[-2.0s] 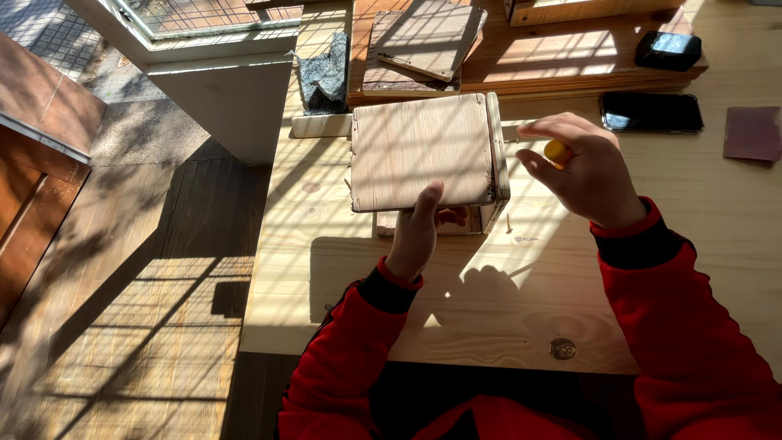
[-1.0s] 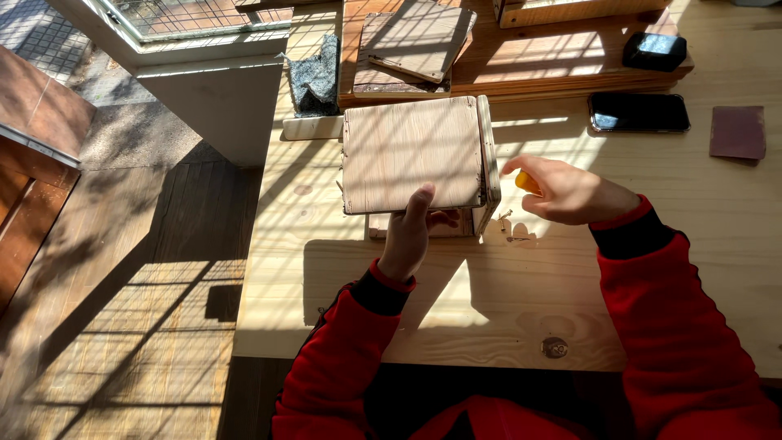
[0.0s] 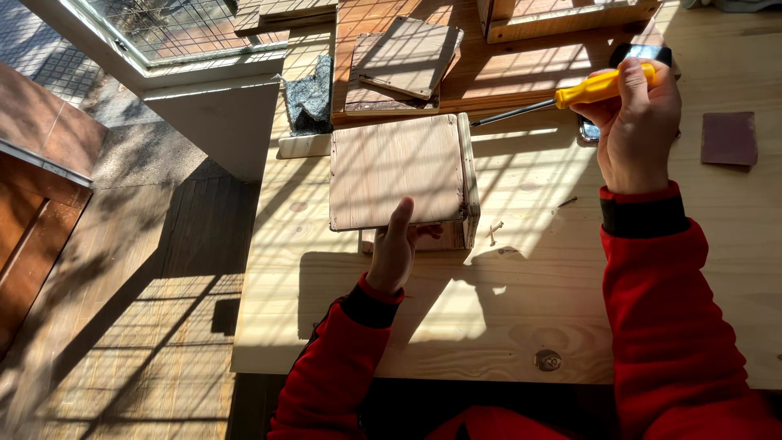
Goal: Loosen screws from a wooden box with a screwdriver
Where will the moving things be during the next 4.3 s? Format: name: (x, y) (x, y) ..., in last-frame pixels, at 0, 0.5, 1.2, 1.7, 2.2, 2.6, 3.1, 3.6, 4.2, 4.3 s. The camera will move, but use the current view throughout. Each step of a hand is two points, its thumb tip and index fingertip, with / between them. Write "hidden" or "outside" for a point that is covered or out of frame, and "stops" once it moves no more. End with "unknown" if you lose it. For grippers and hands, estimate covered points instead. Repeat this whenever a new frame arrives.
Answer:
yellow-handled screwdriver: (567, 97) (565, 96) (554, 101) (546, 108) (546, 115) (548, 114) (555, 106) stops
left hand: (411, 201)/(436, 225) (414, 201)/(433, 223) (412, 203)/(424, 217) (410, 204)/(428, 218) (411, 204)/(430, 218) (410, 202)/(429, 212) (411, 202)/(427, 216) (411, 202)/(428, 215) (415, 203)/(434, 218) (415, 203)/(419, 231)
right hand: (633, 59)/(625, 65) (631, 60)/(623, 63) (609, 68)/(599, 83) (594, 85)/(591, 97) (587, 123)/(578, 102) (598, 92)/(588, 102) (591, 112)/(609, 89) (611, 69)/(604, 68) (625, 68)/(618, 54) (621, 70)/(619, 55)

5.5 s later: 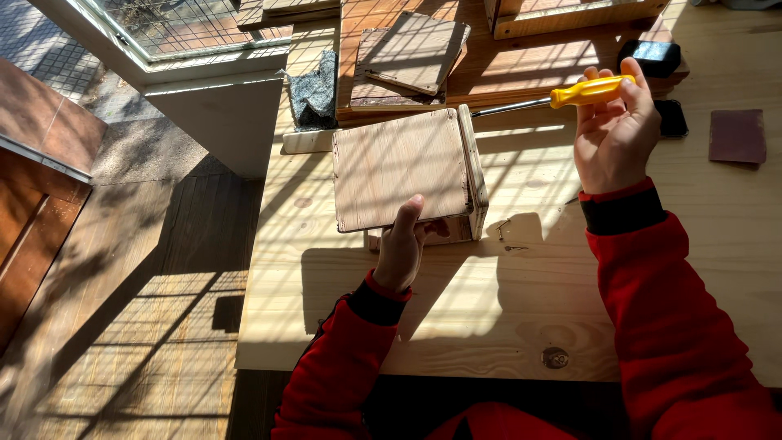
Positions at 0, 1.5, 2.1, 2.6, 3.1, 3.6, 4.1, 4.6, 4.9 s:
left hand: (422, 200)/(426, 230) (421, 200)/(422, 230) (420, 200)/(441, 220) (422, 201)/(414, 234) (424, 202)/(411, 236) (423, 203)/(423, 237) (423, 202)/(415, 237) (424, 203)/(419, 235) (422, 202)/(443, 226)
right hand: (625, 85)/(630, 62) (617, 91)/(633, 57) (617, 80)/(633, 55) (630, 73)/(620, 72) (632, 72)/(626, 64) (624, 92)/(631, 64) (633, 70)/(629, 60) (653, 66)/(631, 62) (635, 71)/(639, 54)

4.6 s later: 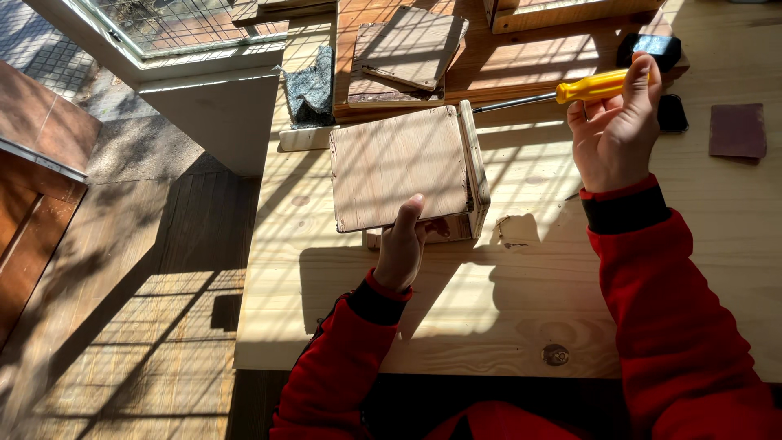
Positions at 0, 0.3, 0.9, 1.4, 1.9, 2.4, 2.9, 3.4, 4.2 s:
left hand: (423, 200)/(418, 233) (421, 199)/(442, 224) (423, 200)/(411, 239) (423, 201)/(405, 236) (424, 200)/(412, 237) (424, 201)/(416, 238) (420, 200)/(437, 234) (411, 199)/(435, 222) (412, 200)/(440, 227)
right hand: (655, 60)/(632, 56) (636, 65)/(640, 48) (637, 62)/(640, 51) (639, 78)/(636, 59) (633, 65)/(633, 54) (641, 61)/(640, 49) (640, 70)/(629, 49) (630, 83)/(634, 53) (626, 84)/(628, 55)

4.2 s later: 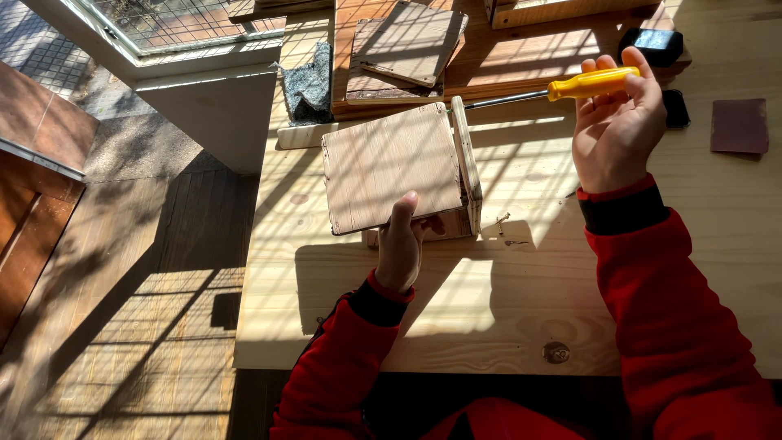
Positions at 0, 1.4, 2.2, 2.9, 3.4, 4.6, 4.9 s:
left hand: (412, 197)/(439, 225) (413, 197)/(424, 241) (413, 196)/(440, 227) (409, 196)/(433, 219) (408, 196)/(428, 213) (404, 195)/(423, 213) (403, 196)/(422, 213)
right hand: (628, 79)/(629, 49) (632, 79)/(641, 42) (634, 61)/(633, 43) (626, 64)/(628, 44) (621, 74)/(622, 52) (615, 75)/(623, 51) (627, 61)/(625, 43)

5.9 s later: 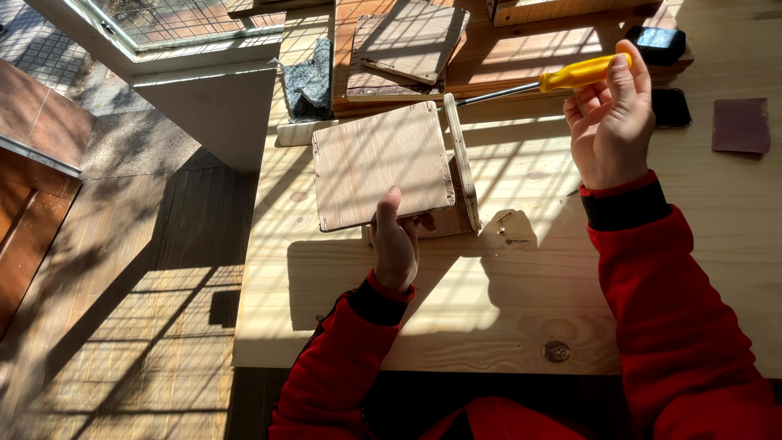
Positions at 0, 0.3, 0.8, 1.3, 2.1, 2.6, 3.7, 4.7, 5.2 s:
left hand: (395, 194)/(418, 206) (396, 194)/(420, 206) (393, 192)/(416, 205) (392, 193)/(409, 213) (391, 193)/(408, 214) (386, 196)/(404, 212) (380, 196)/(407, 210) (380, 197)/(407, 213) (377, 193)/(398, 201)
right hand: (624, 57)/(621, 43) (636, 63)/(632, 41) (636, 65)/(620, 47) (618, 75)/(616, 49) (624, 60)/(622, 41) (617, 60)/(617, 44) (623, 61)/(620, 34) (621, 56)/(608, 42) (603, 77)/(610, 50)

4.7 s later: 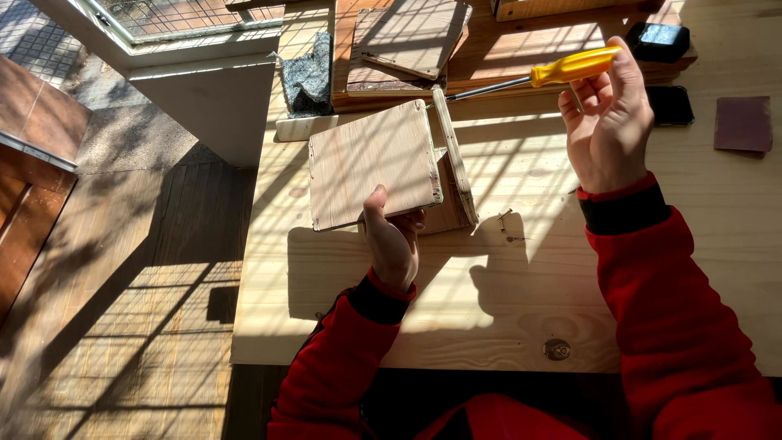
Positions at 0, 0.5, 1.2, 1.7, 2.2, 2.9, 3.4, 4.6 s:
square plywood panel: (374, 164) (374, 165) (374, 165) (373, 166) (372, 165) (372, 165) (370, 166) (357, 165)
left hand: (380, 194)/(408, 210) (377, 190)/(399, 198) (377, 191)/(399, 203) (376, 191)/(399, 207) (376, 191)/(397, 202) (376, 191)/(398, 203) (375, 190)/(398, 203) (367, 179)/(392, 195)
right hand: (626, 53)/(612, 38) (607, 73)/(614, 46) (624, 56)/(621, 32) (609, 65)/(613, 40) (607, 72)/(609, 45) (600, 79)/(610, 41) (605, 72)/(599, 51) (603, 69)/(608, 44)

